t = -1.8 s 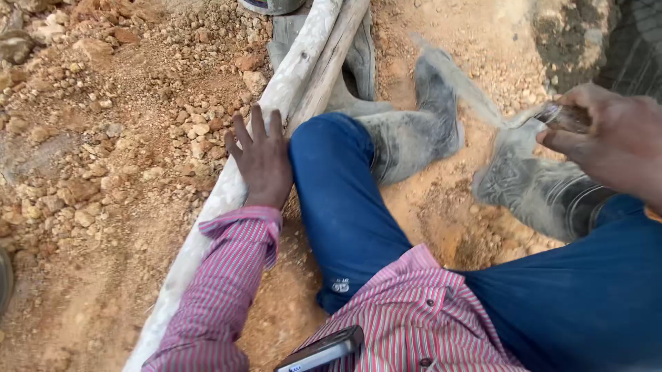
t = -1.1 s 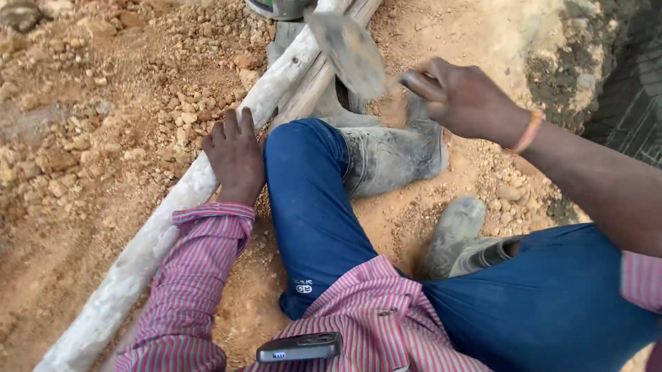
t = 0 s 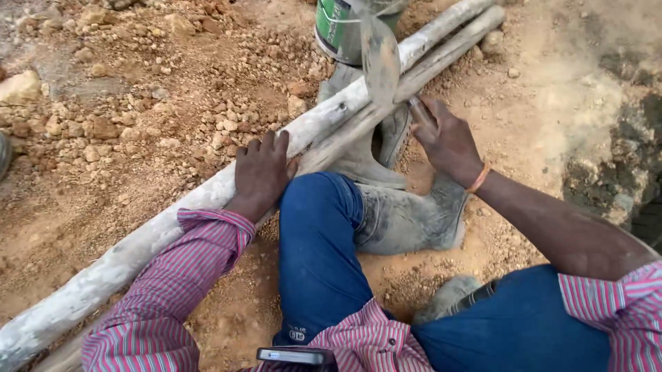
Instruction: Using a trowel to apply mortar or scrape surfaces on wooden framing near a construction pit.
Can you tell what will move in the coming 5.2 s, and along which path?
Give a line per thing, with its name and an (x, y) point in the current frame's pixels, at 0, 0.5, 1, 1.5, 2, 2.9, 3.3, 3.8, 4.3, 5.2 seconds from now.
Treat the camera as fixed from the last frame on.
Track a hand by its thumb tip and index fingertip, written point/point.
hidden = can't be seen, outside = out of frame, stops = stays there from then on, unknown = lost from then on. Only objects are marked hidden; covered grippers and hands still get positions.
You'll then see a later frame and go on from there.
metal trowel with wooden handle: (382, 70) (365, 89) (360, 81) (359, 92) (378, 88) (388, 79) (385, 63) (340, 52) (352, 42) (351, 70)
right hand: (410, 125)/(420, 95) (401, 134)/(407, 106) (397, 124)/(395, 98) (397, 116)/(401, 105) (418, 133)/(432, 123) (435, 126)/(448, 122) (427, 122)/(440, 116) (376, 103)/(386, 86) (385, 92)/(391, 69) (388, 108)/(390, 98)

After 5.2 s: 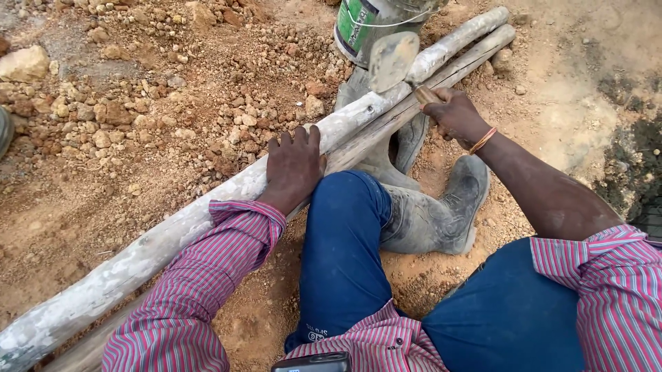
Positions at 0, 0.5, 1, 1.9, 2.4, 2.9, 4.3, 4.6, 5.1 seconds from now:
metal trowel with wooden handle: (391, 66) (385, 95) (391, 89) (367, 106) (342, 130) (366, 122) (357, 106) (360, 107) (355, 111)
right hand: (424, 108)/(425, 99) (429, 156)/(444, 137) (428, 165)/(437, 153) (416, 163)/(427, 137) (411, 171)/(415, 137) (421, 162)/(405, 132) (415, 163)/(420, 126) (418, 164)/(423, 129) (411, 167)/(414, 132)

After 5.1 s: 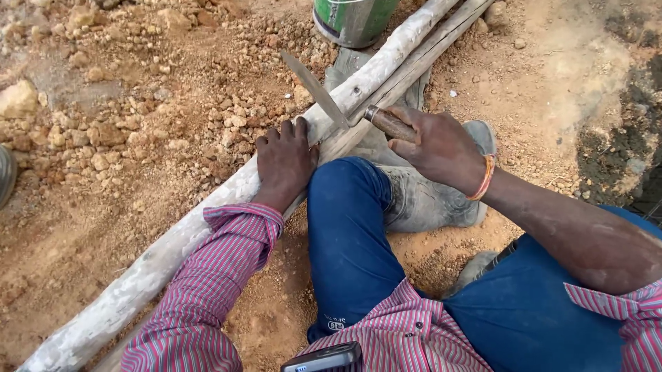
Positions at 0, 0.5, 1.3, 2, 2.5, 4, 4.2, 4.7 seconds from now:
metal trowel with wooden handle: (325, 100) (324, 101) (319, 104) (320, 118) (368, 70) (514, 62) (456, 116) (284, 179)
left hand: (317, 152)/(298, 121) (317, 154)/(298, 125) (317, 153)/(298, 125) (315, 152)/(296, 125) (314, 154)/(294, 124) (284, 140)/(272, 123) (148, 159)/(135, 152) (160, 183)/(143, 174)
right hand: (391, 147)/(389, 111) (388, 145)/(387, 107) (386, 147)/(385, 113) (386, 160)/(384, 127) (411, 154)/(425, 131) (496, 169)/(502, 158) (481, 199)/(479, 178) (336, 217)/(342, 200)

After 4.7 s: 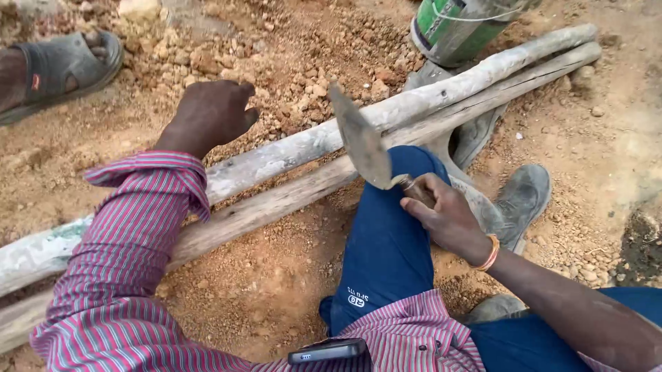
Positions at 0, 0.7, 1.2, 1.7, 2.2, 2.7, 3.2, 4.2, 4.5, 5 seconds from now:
metal trowel with wooden handle: (366, 151) (381, 138) (382, 137) (371, 140) (369, 149) (368, 152) (357, 151) (370, 148) (353, 154) (353, 154)
left hand: (255, 112)/(241, 100) (259, 130)/(248, 116) (258, 131)/(249, 116) (259, 133)/(252, 114) (259, 135)/(255, 114) (260, 140)/(261, 121) (261, 141)/(262, 119) (265, 141)/(267, 123) stops
right hand: (404, 202)/(412, 189) (380, 210)/(393, 210) (385, 205)/(396, 206) (384, 207)/(389, 198) (382, 208)/(386, 193) (385, 207)/(390, 197) (386, 205)/(390, 199) (389, 205)/(388, 204) (387, 203)/(385, 205) (385, 210)/(384, 212)

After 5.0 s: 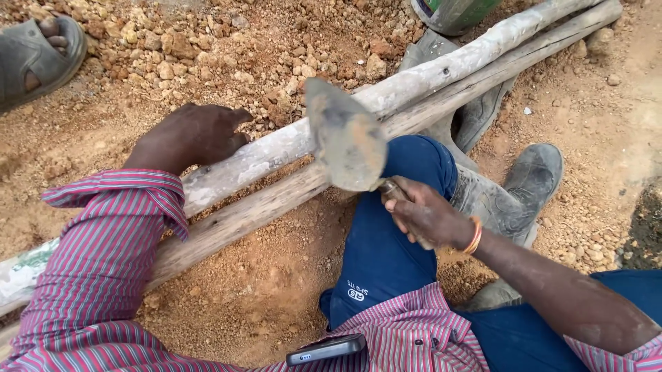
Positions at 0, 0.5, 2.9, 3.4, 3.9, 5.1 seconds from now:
metal trowel with wooden handle: (350, 147) (352, 150) outside outside (573, 177) (541, 167)
right hand: (387, 207)/(386, 207) (390, 212)/(391, 204) outside (644, 221)/(641, 226) (636, 208)/(652, 203) (580, 203)/(597, 206)

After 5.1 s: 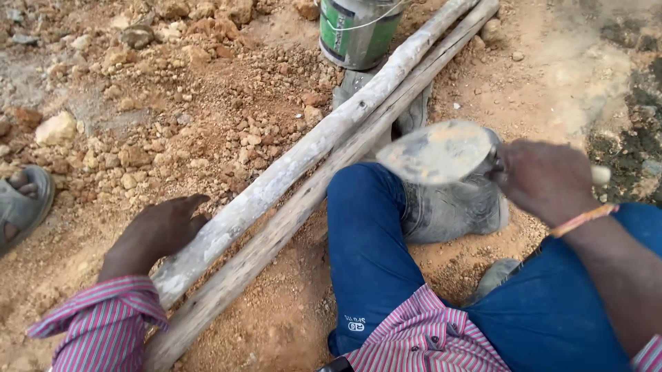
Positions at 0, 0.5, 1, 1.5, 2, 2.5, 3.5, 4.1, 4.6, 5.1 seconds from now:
metal trowel with wooden handle: (447, 154) (399, 124) (375, 112) (348, 149) (351, 141) (349, 147) (325, 150) (298, 184) (287, 107) (245, 157)
left hand: (208, 217)/(205, 197) (208, 216)/(204, 197) (206, 219)/(201, 198) (208, 221)/(204, 201) (206, 221)/(203, 202) (207, 223)/(202, 202) (208, 217)/(204, 203) (206, 215)/(203, 199) (202, 218)/(198, 221) (189, 227)/(186, 240)
right hand: (486, 173)/(502, 170) (449, 150)/(443, 139) (415, 138)/(432, 130) (381, 155)/(384, 137) (385, 152)/(386, 134) (383, 155)/(384, 137) (364, 167)/(370, 152) (336, 218)/(335, 200) (310, 189)/(310, 145) (285, 213)/(269, 174)

